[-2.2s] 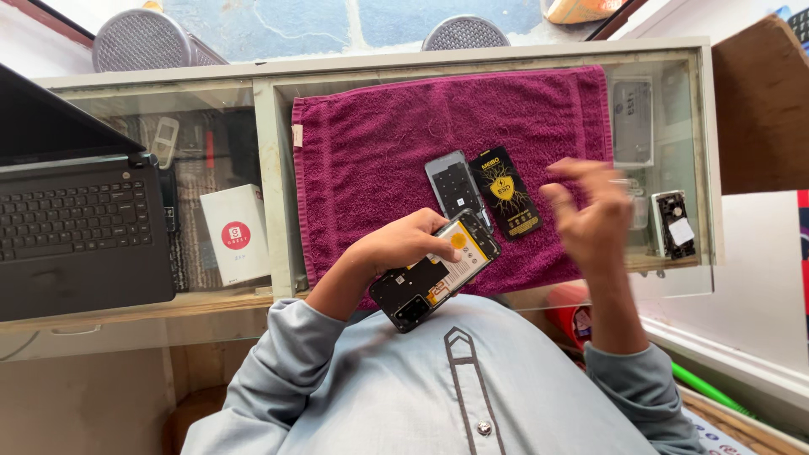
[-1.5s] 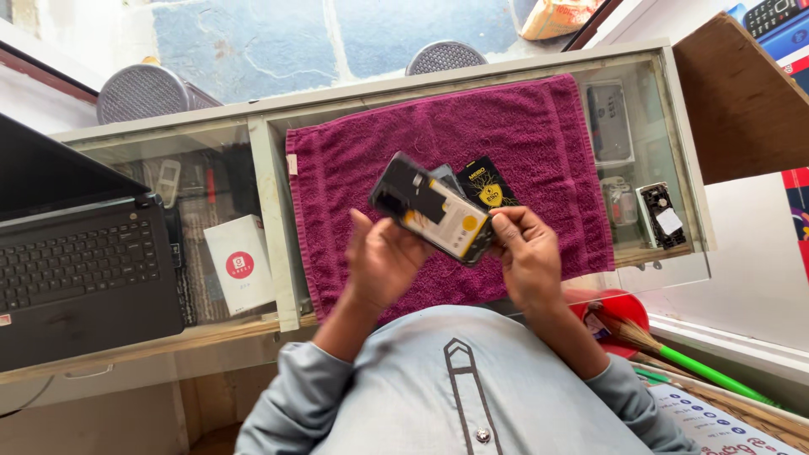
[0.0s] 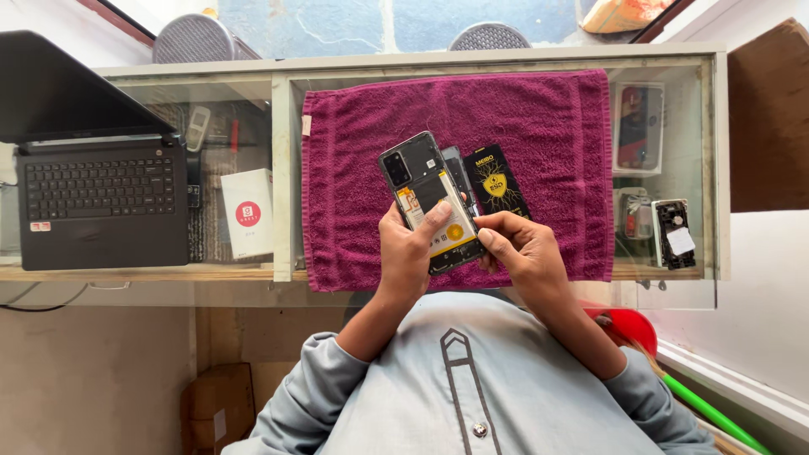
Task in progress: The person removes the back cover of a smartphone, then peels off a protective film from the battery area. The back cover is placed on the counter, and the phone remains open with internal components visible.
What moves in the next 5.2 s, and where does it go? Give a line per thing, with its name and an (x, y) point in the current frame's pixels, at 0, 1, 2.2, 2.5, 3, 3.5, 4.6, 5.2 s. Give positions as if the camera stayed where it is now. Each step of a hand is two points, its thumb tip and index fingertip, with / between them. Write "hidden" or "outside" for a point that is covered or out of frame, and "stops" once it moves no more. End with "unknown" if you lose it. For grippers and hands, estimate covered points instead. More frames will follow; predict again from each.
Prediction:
black smartphone with exposed battery: (432, 203) (438, 204) (401, 284) (444, 329) (560, 412) outside outside outside
left hand: (445, 204)/(445, 191) (456, 208)/(454, 197) (406, 302)/(411, 286) (453, 353)/(456, 336) (572, 449)/(572, 426) outside outside outside
right hand: (484, 233)/(472, 227) (474, 210)/(482, 236) (437, 310)/(429, 316) (484, 341)/(458, 342) (592, 447)/(566, 452) outside outside outside

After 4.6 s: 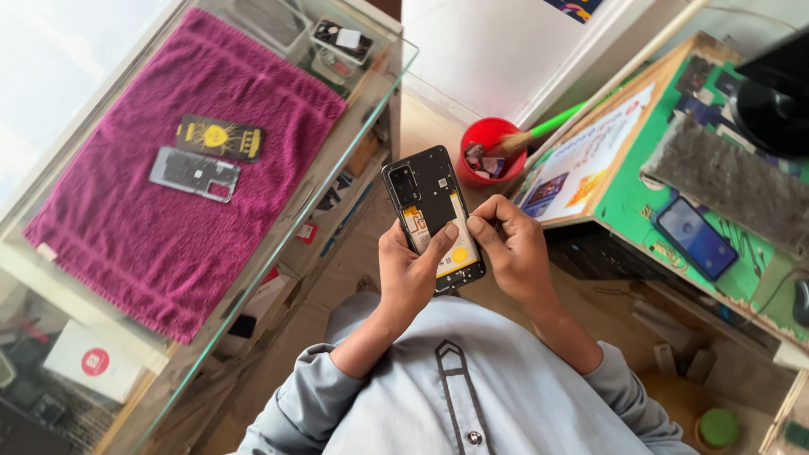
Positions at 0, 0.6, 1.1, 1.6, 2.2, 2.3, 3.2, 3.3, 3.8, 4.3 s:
black smartphone with exposed battery: (434, 219) (462, 249) (499, 295) (495, 335) (385, 366) (358, 365) (245, 279) (237, 265) (194, 240) (154, 240)
left hand: (453, 229)/(448, 219) (483, 254)/(474, 245) (512, 299)/(504, 283) (517, 342)/(504, 324) (404, 375)/(398, 360) (373, 377)/(368, 359) (251, 283)/(250, 267) (243, 265)/(240, 253) (202, 230)/(197, 226) (157, 229)/(155, 227)
right hand: (470, 218)/(474, 227) (505, 258)/(518, 263) (551, 280)/(539, 268) (522, 312)/(514, 308) (408, 333)/(413, 335) (387, 335)/(387, 333) (283, 254)/(275, 248) (270, 234)/(266, 231) (212, 203)/(214, 206) (181, 203)/(176, 204)

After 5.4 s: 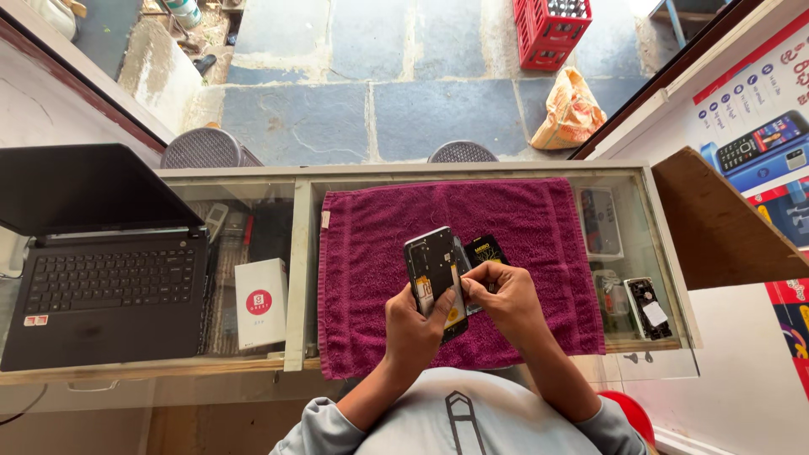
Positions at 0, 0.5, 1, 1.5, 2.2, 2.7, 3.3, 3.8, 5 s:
black smartphone with exposed battery: (436, 284) (435, 284) (432, 281) (416, 267) (421, 265) (424, 268) (421, 271) (426, 276) (425, 278)
left hand: (452, 290)/(448, 286) (451, 291)/(449, 286) (447, 288)/(444, 283) (426, 274)/(428, 269) (424, 266)/(433, 258) (426, 268)/(434, 262) (431, 274)/(434, 264) (438, 279)/(437, 272) (426, 280)/(438, 274)
right hand: (465, 280)/(461, 280) (464, 280)/(461, 280) (456, 283)/(464, 283) (487, 307)/(486, 312) (467, 270)/(473, 270) (473, 253)/(465, 271) (453, 256)/(442, 247) (455, 247)/(451, 258) (448, 272)/(446, 264)

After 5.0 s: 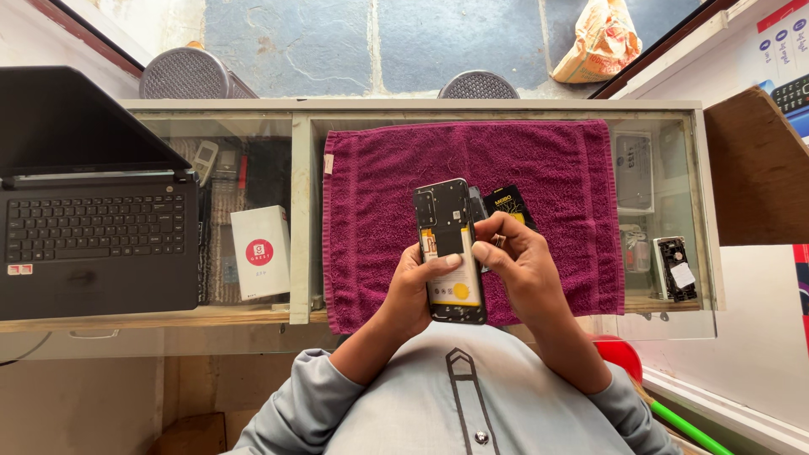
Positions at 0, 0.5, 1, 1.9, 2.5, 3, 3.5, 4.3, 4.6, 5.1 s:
black smartphone with exposed battery: (449, 252) (444, 267) (451, 257) (453, 256) (459, 260) (460, 262) (459, 262) (456, 259) (450, 261) (451, 268)
left hand: (451, 255)/(463, 245) (439, 256)/(465, 253) (459, 261)/(465, 255) (462, 260)/(467, 253) (466, 268)/(470, 261) (470, 273)/(469, 266) (469, 270)/(468, 265) (463, 267)/(467, 260) (452, 266)/(460, 260) (456, 273)/(463, 270)
right hand: (477, 247)/(474, 237) (455, 267)/(459, 257) (481, 250)/(477, 245) (498, 239)/(483, 238) (497, 242)/(486, 238) (492, 246)/(489, 238) (491, 244)/(488, 235) (497, 243)/(487, 238) (491, 252)/(483, 247) (488, 260)/(492, 255)

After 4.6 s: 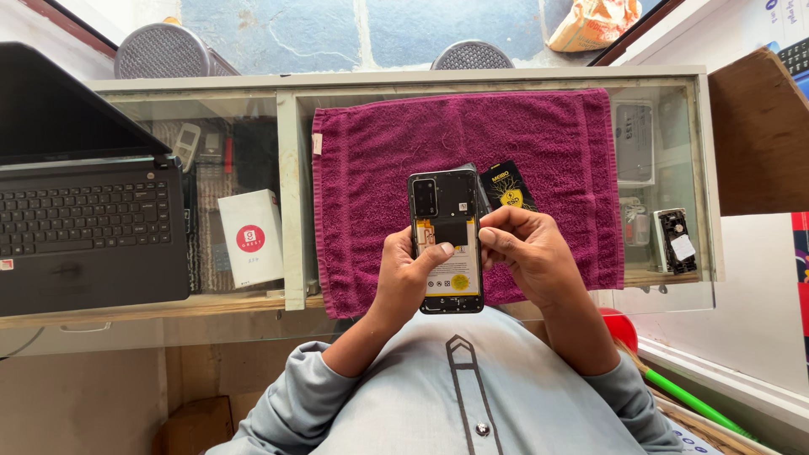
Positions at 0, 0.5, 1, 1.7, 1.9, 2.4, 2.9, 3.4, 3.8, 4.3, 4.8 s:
black smartphone with exposed battery: (446, 241) (447, 249) (445, 247) (440, 241) (441, 243) (448, 244) (457, 244) (457, 253) (467, 268) stops
left hand: (448, 247)/(457, 240) (452, 254)/(460, 251) (442, 247)/(461, 242) (432, 237)/(451, 232) (432, 239)/(456, 235) (442, 243)/(458, 237) (454, 250)/(465, 242) (459, 250)/(467, 249) (473, 267)/(474, 266) stops
right hand: (488, 231)/(480, 226) (485, 240)/(490, 234) (485, 230)/(480, 234) (468, 245)/(461, 229) (465, 248)/(463, 232) (485, 235)/(472, 237) (495, 246)/(480, 244) (498, 242)/(486, 229) (499, 201)/(484, 213) (488, 208)/(489, 194) (484, 211)/(481, 206)

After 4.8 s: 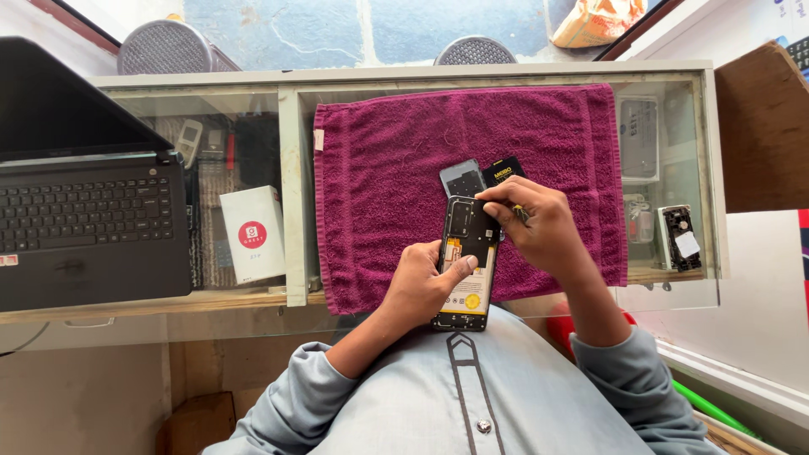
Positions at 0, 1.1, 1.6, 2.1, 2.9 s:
black smartphone with exposed battery: (465, 263) (468, 264) (464, 267) (461, 262) (491, 295)
left hand: (474, 263)/(473, 264) (476, 261)/(472, 265) (473, 263)/(469, 267) (470, 258)/(470, 260) (500, 286)/(504, 293)
right hand: (488, 205)/(485, 201) (486, 208)/(486, 200) (484, 215)/(496, 210) (522, 207)/(515, 223) (545, 248)/(537, 242)

